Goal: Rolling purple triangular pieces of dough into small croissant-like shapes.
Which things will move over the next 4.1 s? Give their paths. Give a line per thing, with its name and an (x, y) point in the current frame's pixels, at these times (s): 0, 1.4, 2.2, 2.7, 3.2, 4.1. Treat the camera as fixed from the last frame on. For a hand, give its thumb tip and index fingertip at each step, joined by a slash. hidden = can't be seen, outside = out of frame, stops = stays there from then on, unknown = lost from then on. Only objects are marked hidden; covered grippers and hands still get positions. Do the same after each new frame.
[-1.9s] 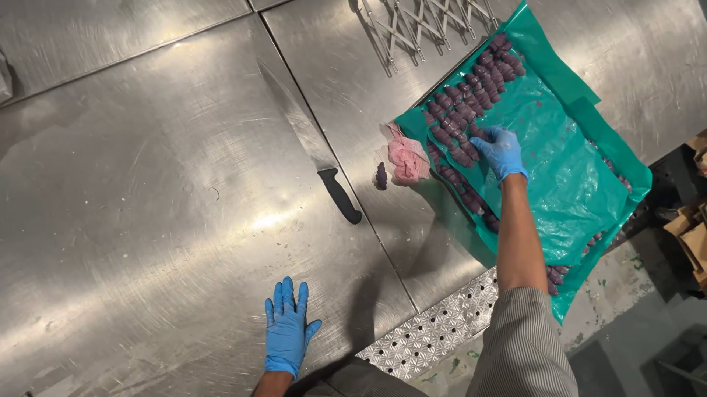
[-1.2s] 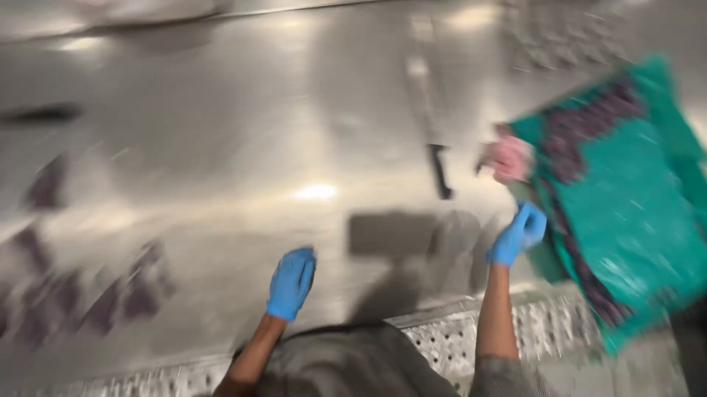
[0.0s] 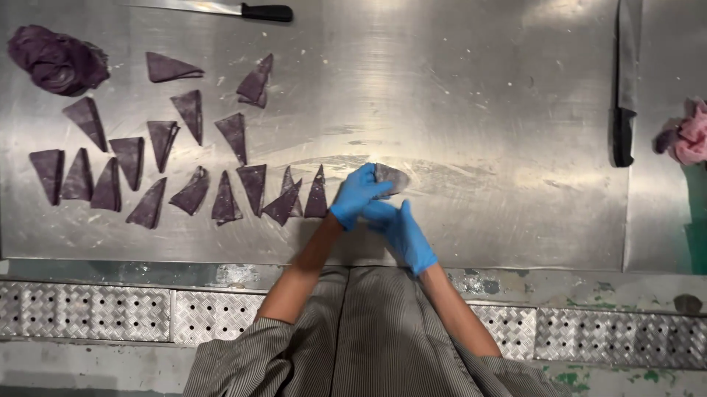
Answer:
purple dough piece: (388, 179) (395, 187) (389, 195) (388, 201) stops
left hand: (388, 183)/(389, 172) (416, 258)/(406, 222) (380, 238)/(378, 227) (373, 228)/(374, 220) (375, 221)/(367, 220) (375, 224)/(378, 216)
right hand: (397, 203)/(370, 208) (394, 129)/(387, 133) (410, 196)/(413, 188) (400, 231)/(398, 220) (397, 228)/(396, 219) (392, 229)/(392, 215)

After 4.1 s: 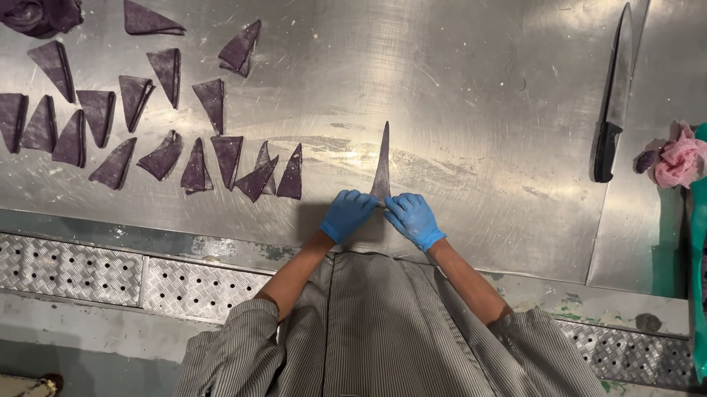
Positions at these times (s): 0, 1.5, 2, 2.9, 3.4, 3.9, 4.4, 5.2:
purple dough piece: (381, 183) (381, 178) (381, 173) (388, 156) (417, 166) (443, 192) (469, 212) (481, 225)
left hand: (369, 207)/(373, 200) (376, 197)/(377, 189) (380, 191)/(381, 180) (387, 164)/(387, 155) (404, 174)/(413, 166) (430, 198)/(436, 181) (453, 214)/(469, 201) (472, 236)/(486, 211)
right hand: (386, 214)/(387, 200) (380, 199)/(381, 190) (381, 195)/(381, 180) (388, 175)/(407, 141) (419, 174)/(421, 139) (456, 202)/(460, 158) (475, 217)/(485, 173) (491, 231)/(507, 192)

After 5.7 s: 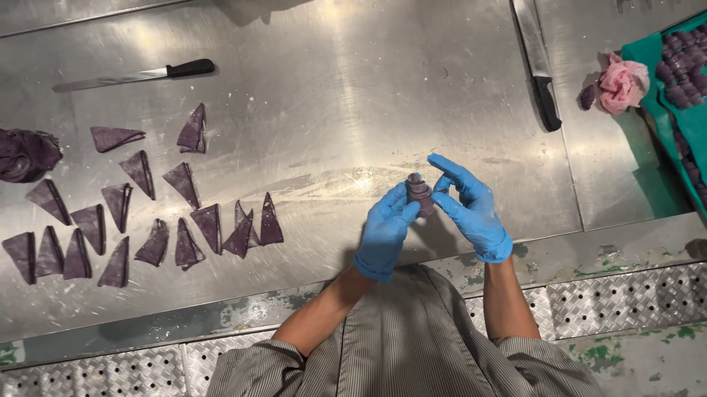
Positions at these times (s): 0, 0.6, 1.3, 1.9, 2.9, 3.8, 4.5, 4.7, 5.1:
purple dough piece: (419, 195) (462, 194) (616, 157) (653, 116) hidden hidden hidden hidden hidden
purple dough piece: (270, 224) (270, 224) hidden hidden (272, 227) (305, 222) (322, 230) (333, 224) (348, 225)
purple dough piece: (271, 223) (271, 223) hidden hidden (281, 224) (326, 216) (489, 141) (449, 166) (443, 177)
left hand: (414, 208)/(417, 184) (450, 202)/(462, 181) (509, 182)/(507, 167) (407, 191)/(410, 196) (287, 238)/(268, 234) (320, 228)/(316, 204) (330, 231)/(325, 207) (344, 229)/(336, 203) (366, 236)/(346, 217)
right hand: (432, 199)/(433, 160) (473, 197)/(477, 162) (613, 164)/(610, 167) (647, 121)/(656, 121) (448, 196)/(454, 186) (329, 224)/(326, 211) (491, 140)/(487, 145) (435, 185)/(443, 175) (367, 210)/(354, 220)

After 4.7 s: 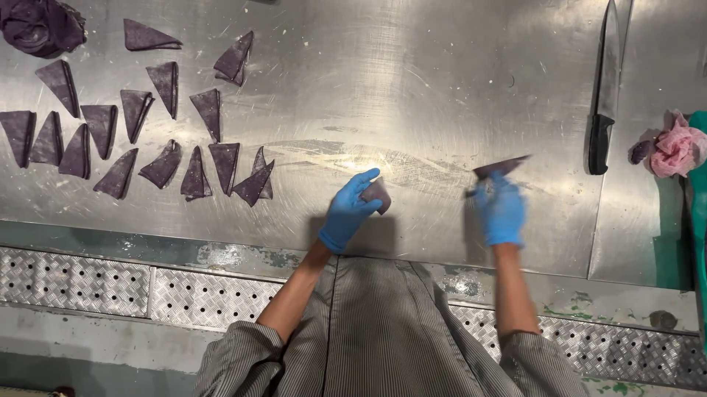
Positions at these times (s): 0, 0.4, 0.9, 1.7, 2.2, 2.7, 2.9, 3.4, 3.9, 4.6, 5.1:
purple dough piece: (377, 197) (383, 201) (372, 191) (376, 177) (379, 176) (369, 176) stops
purple dough piece: (497, 169) (475, 172) stops
left hand: (378, 203)/(375, 172) (389, 214)/(376, 188) (387, 249)/(378, 215) (395, 236)/(383, 201) (400, 240)/(393, 202) (363, 207)/(362, 191) (359, 208)/(359, 198) (361, 201)/(355, 199) (357, 198)/(356, 189) (368, 204)/(364, 200) (366, 198)/(363, 191)
right hand: (479, 186)/(491, 178) (399, 188)/(381, 194) (370, 178)/(366, 178) (373, 136)/(368, 140) (382, 108)/(376, 110) (377, 210)/(379, 194) (382, 207)/(378, 196) (378, 205)/(379, 197) (380, 201)/(379, 194) (372, 205)/(377, 198) (373, 204)/(372, 194)

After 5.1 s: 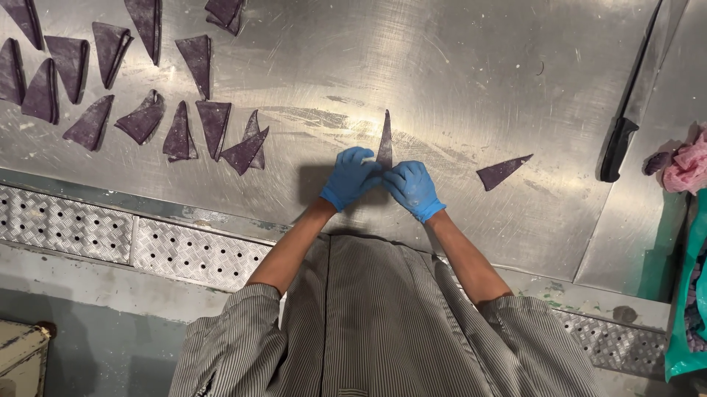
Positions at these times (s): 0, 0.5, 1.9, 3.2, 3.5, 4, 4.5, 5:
purple dough piece: (384, 156) (385, 151) (399, 136) (434, 153) (438, 154) (442, 154) (500, 168) (667, 234)
left hand: (378, 175)/(375, 167) (378, 178)/(379, 164) (395, 141)/(394, 133) (424, 161)/(429, 134) (427, 163)/(433, 134) (434, 165)/(442, 144) (478, 173)/(489, 150) (634, 224)/(641, 216)
right hand: (386, 184)/(386, 173) (385, 177)/(386, 165) (400, 151)/(421, 116) (442, 157)/(457, 109) (444, 158)/(459, 113) (451, 161)/(469, 117) (497, 177)/(523, 140) (642, 236)/(646, 213)

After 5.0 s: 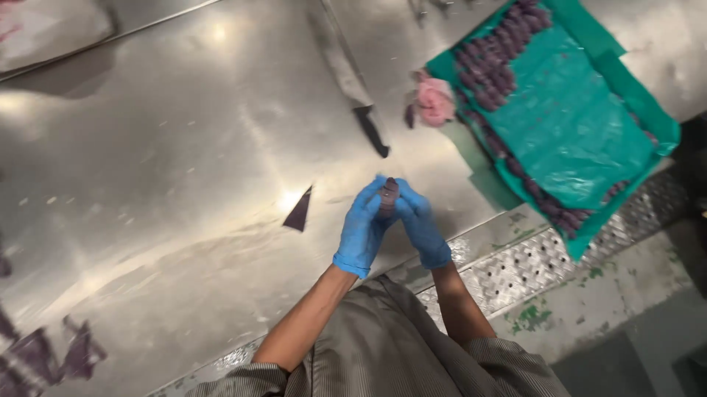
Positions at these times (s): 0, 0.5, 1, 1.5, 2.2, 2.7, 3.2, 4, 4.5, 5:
purple dough piece: (388, 196) (507, 73) (495, 72) (487, 61) hidden hidden hidden hidden hidden hidden
purple dough piece: (298, 212) (299, 199) (286, 214) (306, 213) (236, 297) (221, 306) (215, 302) (207, 304) (195, 293) (211, 305)
left hand: (377, 201)/(386, 185) (300, 210)/(282, 201) (281, 236)/(265, 222) (303, 226)/(288, 215) (257, 308)/(240, 298) (275, 333)/(245, 312) (278, 330)/(245, 311) (269, 328)/(240, 311) (273, 328)/(243, 309) (273, 335)/(244, 312)
right hand: (395, 199)/(384, 181) (501, 83)/(507, 88) (492, 79)/(499, 76) (419, 151)/(408, 162) (236, 282)/(232, 282) (226, 289)/(224, 288) (212, 276)/(211, 280) (198, 275)/(198, 279) (159, 236)/(162, 243) (196, 233)/(192, 202)

